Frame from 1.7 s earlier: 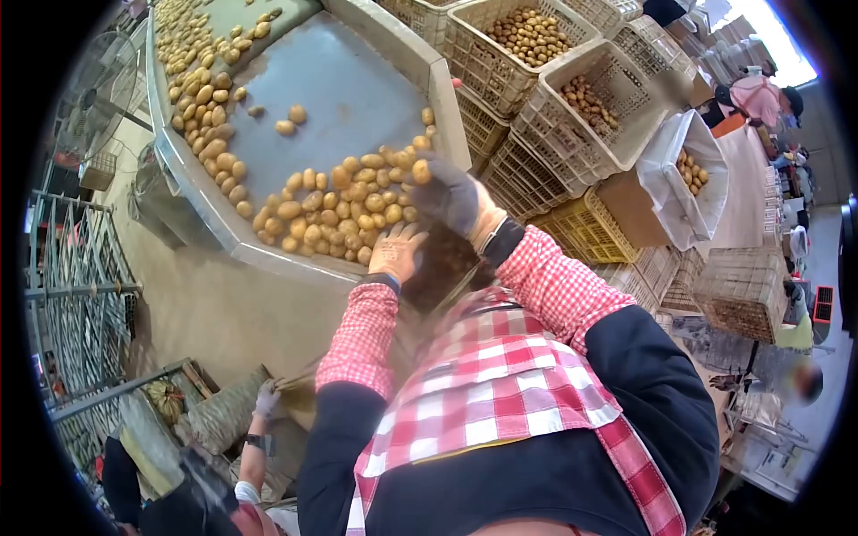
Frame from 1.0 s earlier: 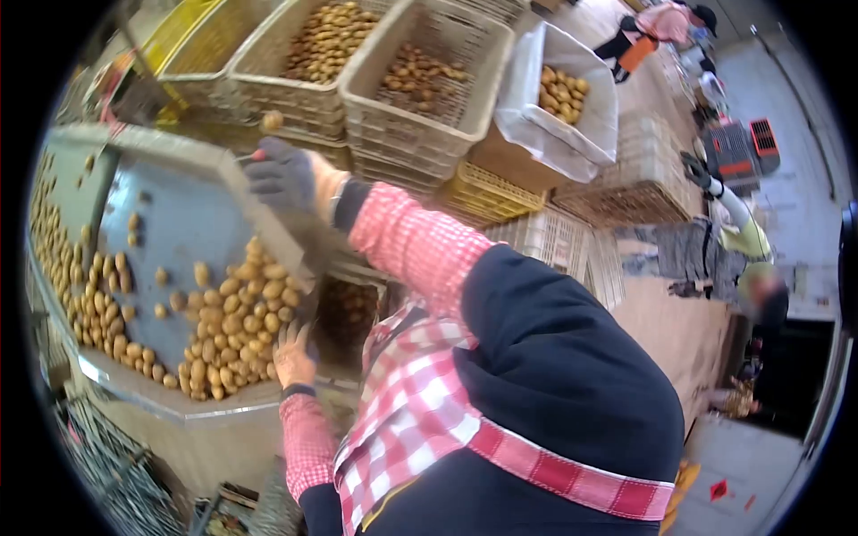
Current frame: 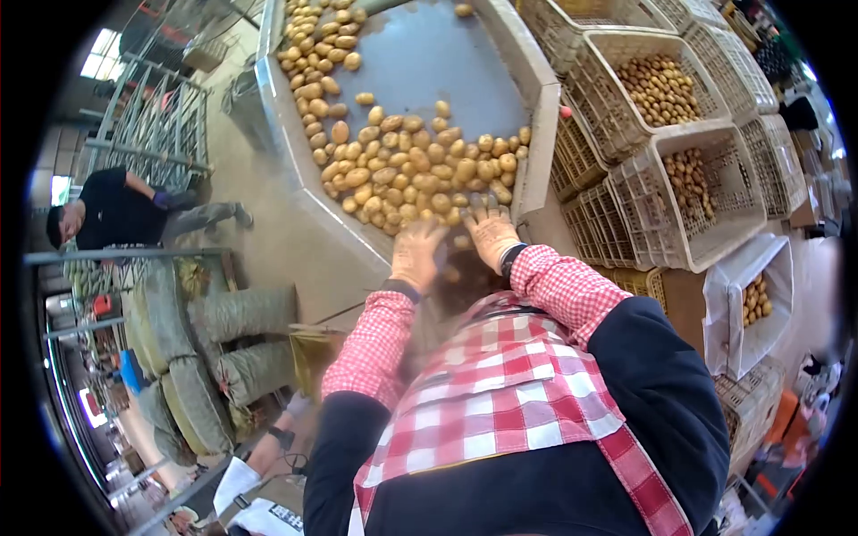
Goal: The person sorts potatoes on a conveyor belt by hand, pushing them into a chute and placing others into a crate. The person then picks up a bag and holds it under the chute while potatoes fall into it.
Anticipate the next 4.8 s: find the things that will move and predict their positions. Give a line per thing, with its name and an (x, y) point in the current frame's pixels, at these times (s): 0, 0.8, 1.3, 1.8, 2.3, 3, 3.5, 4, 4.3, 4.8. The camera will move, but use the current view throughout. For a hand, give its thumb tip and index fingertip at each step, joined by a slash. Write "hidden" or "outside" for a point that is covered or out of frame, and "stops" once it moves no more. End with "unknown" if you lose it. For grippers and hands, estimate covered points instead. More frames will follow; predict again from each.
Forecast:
left hand: (441, 247)/(443, 226) (450, 252)/(450, 226) (456, 260)/(464, 246) (455, 261)/(458, 248) (453, 256)/(457, 247) (454, 258)/(459, 248) (454, 258)/(458, 248) (434, 226)/(431, 207) (448, 246)/(450, 239) (452, 241)/(451, 233)
right hand: (479, 232)/(466, 209) (478, 241)/(466, 227) (441, 198)/(429, 174) (365, 193)/(347, 180) (382, 191)/(363, 180) (639, 183)/(620, 171) (691, 230)/(688, 210) (477, 199)/(469, 187) (429, 197)/(421, 189) (655, 153)/(659, 138)

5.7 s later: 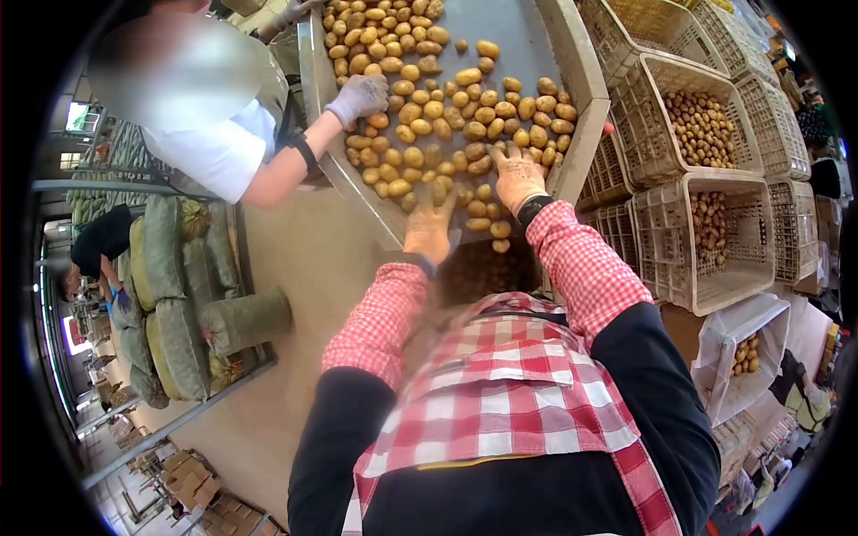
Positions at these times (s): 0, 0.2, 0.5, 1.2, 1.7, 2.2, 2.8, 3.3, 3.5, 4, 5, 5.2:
left hand: (458, 228)/(455, 187) (457, 214)/(449, 181) (468, 240)/(472, 220) (469, 236)/(478, 209) (471, 237)/(481, 219) (478, 238)/(487, 215) (463, 240)/(473, 227) (479, 242)/(484, 223) (478, 241)/(484, 222) (480, 243)/(483, 227) (448, 211)/(443, 180) (461, 239)/(468, 209)
right hand: (500, 179)/(492, 154) (496, 216)/(490, 182) (521, 168)/(510, 141) (497, 157)/(479, 138) (436, 124)/(431, 116) (601, 125)/(598, 102) (450, 178)/(442, 163) (635, 101)/(639, 85) (589, 103)/(575, 82) (473, 165)/(449, 151) (511, 196)/(504, 183) (509, 179)/(504, 172)

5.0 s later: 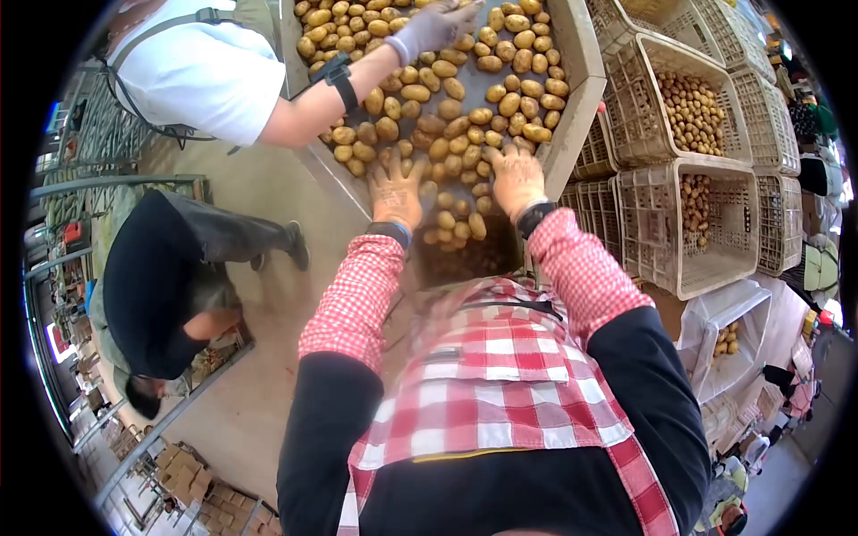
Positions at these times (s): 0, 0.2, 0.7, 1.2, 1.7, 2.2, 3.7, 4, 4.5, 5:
left hand: (427, 189)/(422, 156) (441, 218)/(448, 186) (447, 216)/(447, 197) (445, 209)/(444, 198) (444, 212)/(440, 203) (440, 220)/(439, 208) (445, 211)/(445, 189) (448, 208)/(444, 195) stops
right hand: (495, 173)/(488, 159) (493, 155)/(487, 147) (499, 160)/(483, 136) (486, 87)/(470, 75) (375, 118)/(361, 110) (400, 151)/(388, 145) (512, 95)/(506, 88) (459, 96)/(447, 82) (424, 125)/(414, 118) (641, 60)/(643, 43)

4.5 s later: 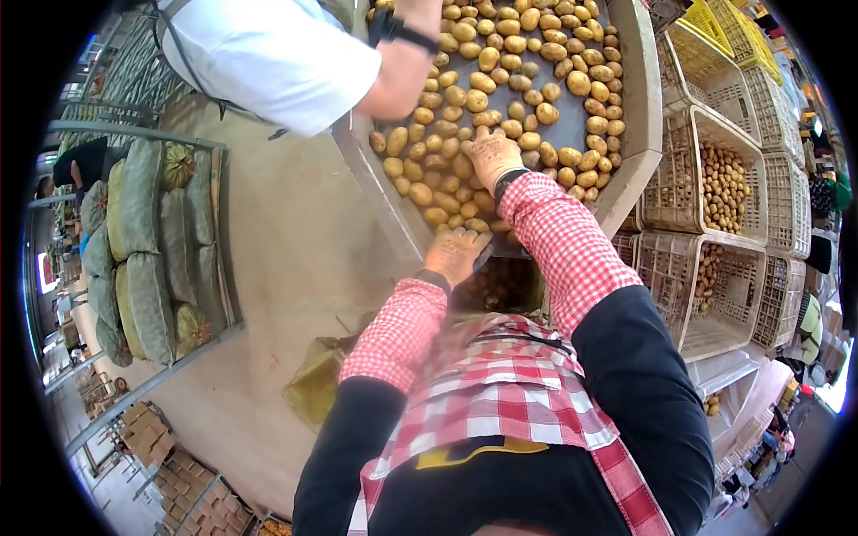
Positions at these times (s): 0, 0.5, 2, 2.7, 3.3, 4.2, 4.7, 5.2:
right hand: (482, 159)/(473, 150) (703, 151)/(709, 135) (650, 161)/(663, 150) (540, 155)/(529, 120) (726, 163)/(741, 157) (516, 170)/(522, 143) (534, 300)/(540, 271) (724, 258)/(715, 241)

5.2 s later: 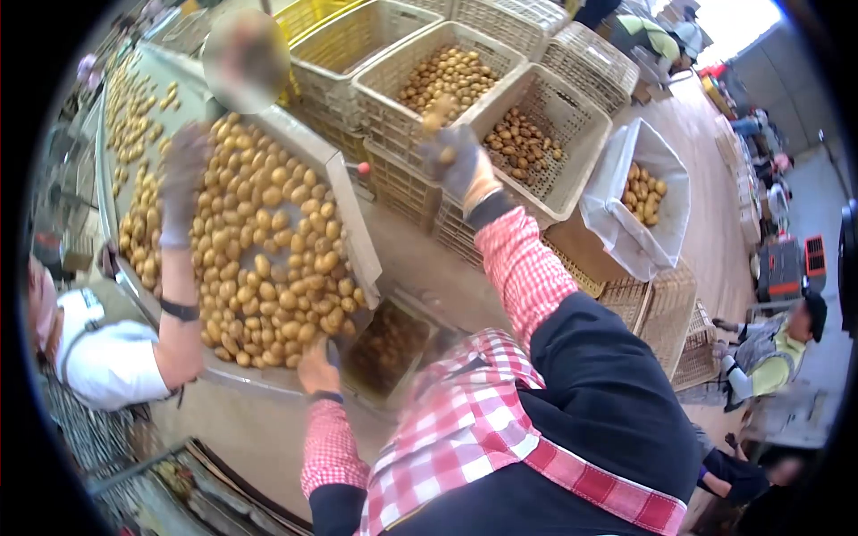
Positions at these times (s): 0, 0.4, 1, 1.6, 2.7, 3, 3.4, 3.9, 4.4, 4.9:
small yellow potato: (446, 155) (366, 248) hidden hidden hidden hidden hidden hidden hidden hidden
left hand: (328, 344)/(323, 336) (327, 345)/(324, 339) (324, 361)/(318, 348) (331, 356)/(322, 353) (301, 349)/(290, 340) (309, 360)/(294, 333) (288, 345)/(274, 327) (299, 328)/(280, 315) (309, 355)/(299, 331) (323, 416)/(301, 408)
right hand: (444, 133)/(428, 135) (369, 219)/(343, 227) (371, 143)/(362, 129) (442, 65)/(441, 56) (314, 234)/(297, 215) (338, 313)/(318, 301) (322, 272)/(307, 266) (311, 291)/(293, 285) (324, 299)/(301, 293) (355, 354)/(337, 364)

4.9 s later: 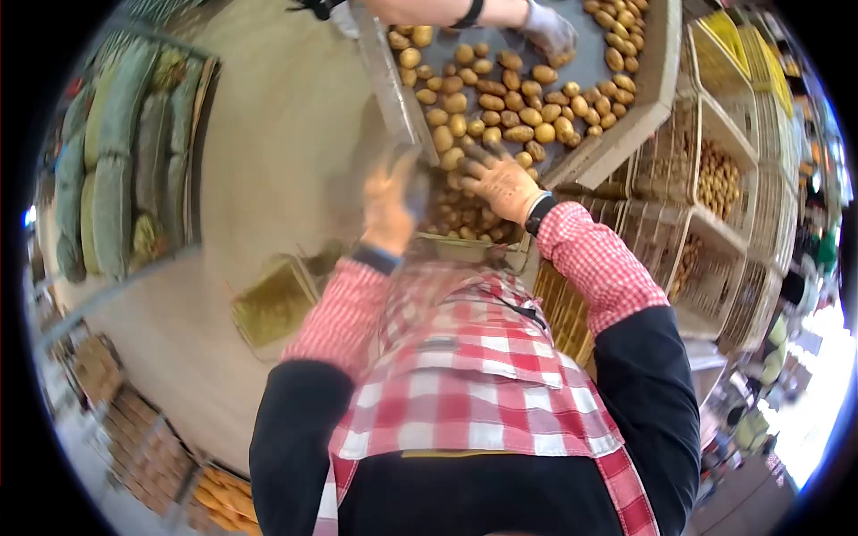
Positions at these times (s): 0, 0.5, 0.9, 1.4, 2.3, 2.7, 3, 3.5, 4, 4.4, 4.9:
green woven bag on a metal stand: (275, 307) (275, 307) (275, 307) (284, 309) (337, 336) (358, 328) (383, 305) (470, 222) (491, 214) (476, 207) (480, 205)
left hand: (415, 181)/(416, 152) (400, 364)/(386, 357) (346, 318)/(320, 314) (342, 317)/(331, 317) (399, 346)/(389, 345) (422, 329)/(414, 332) (447, 302)/(442, 294) (545, 243)/(539, 239) (558, 270)/(553, 252) (427, 204)/(409, 190) (398, 193)/(393, 184)
right hand: (491, 186)/(469, 170) (483, 191)/(458, 191) (499, 160)/(460, 157) (505, 166)/(467, 160) (504, 160)/(457, 159) (498, 158)/(457, 156) (489, 158)/(454, 155) (501, 160)/(454, 156) (514, 168)/(455, 154) (495, 170)/(477, 149) (539, 247)/(556, 231)

